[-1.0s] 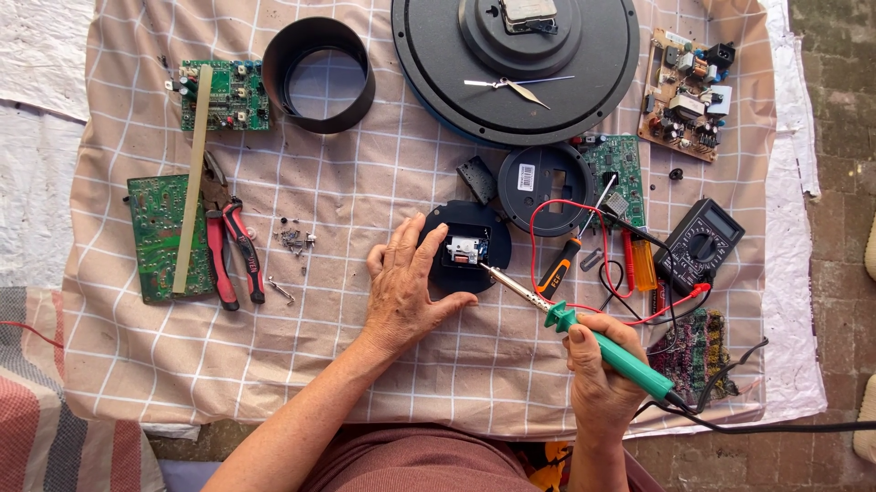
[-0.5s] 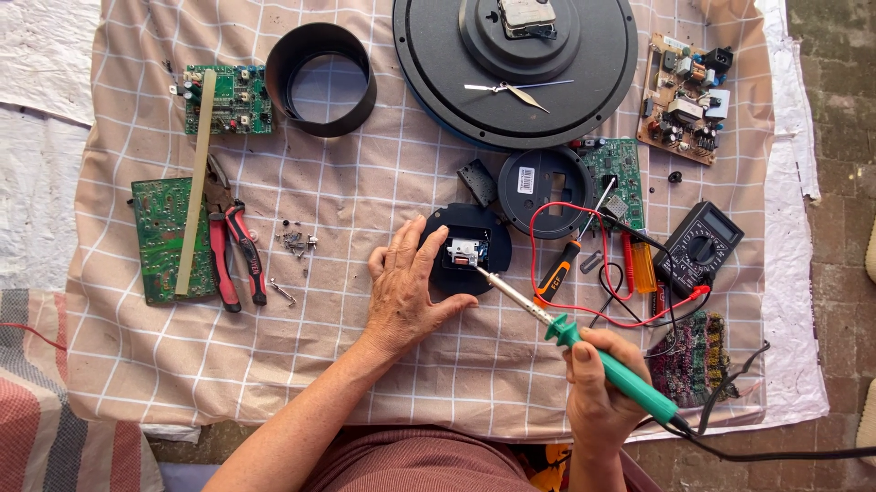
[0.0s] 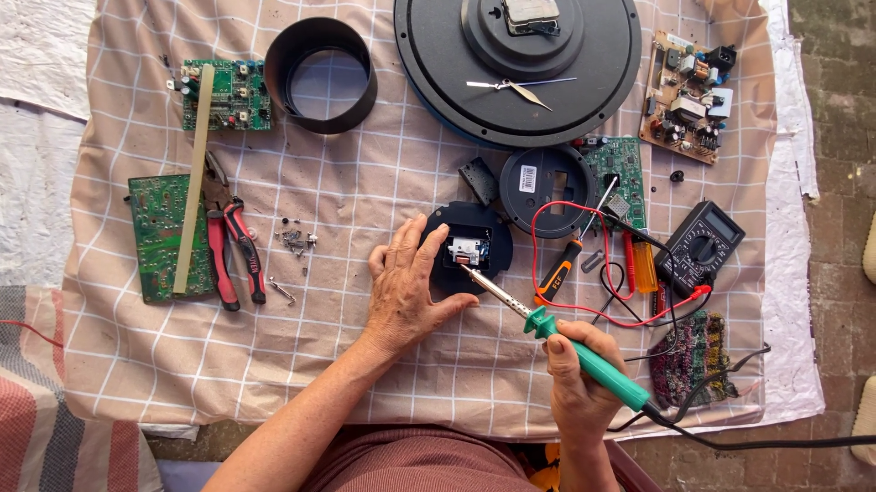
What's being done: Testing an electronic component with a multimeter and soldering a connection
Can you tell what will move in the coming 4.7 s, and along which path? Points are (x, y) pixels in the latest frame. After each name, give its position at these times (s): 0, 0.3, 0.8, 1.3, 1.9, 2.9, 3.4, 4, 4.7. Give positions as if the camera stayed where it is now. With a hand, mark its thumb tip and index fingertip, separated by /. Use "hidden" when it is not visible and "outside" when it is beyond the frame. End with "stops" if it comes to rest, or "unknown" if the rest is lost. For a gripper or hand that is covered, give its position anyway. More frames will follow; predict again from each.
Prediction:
green-handled soldering iron: (554, 333) (549, 329) (550, 328) (550, 328) (550, 328) (552, 331) (667, 368) (680, 329) (607, 295)
right hand: (557, 338)/(565, 329) (550, 336)/(559, 325) (551, 334)/(559, 324) (552, 333)/(560, 325) (552, 334)/(560, 323) (552, 335)/(560, 326) (663, 393)/(677, 373) (692, 339)/(693, 329) (573, 315)/(582, 305)

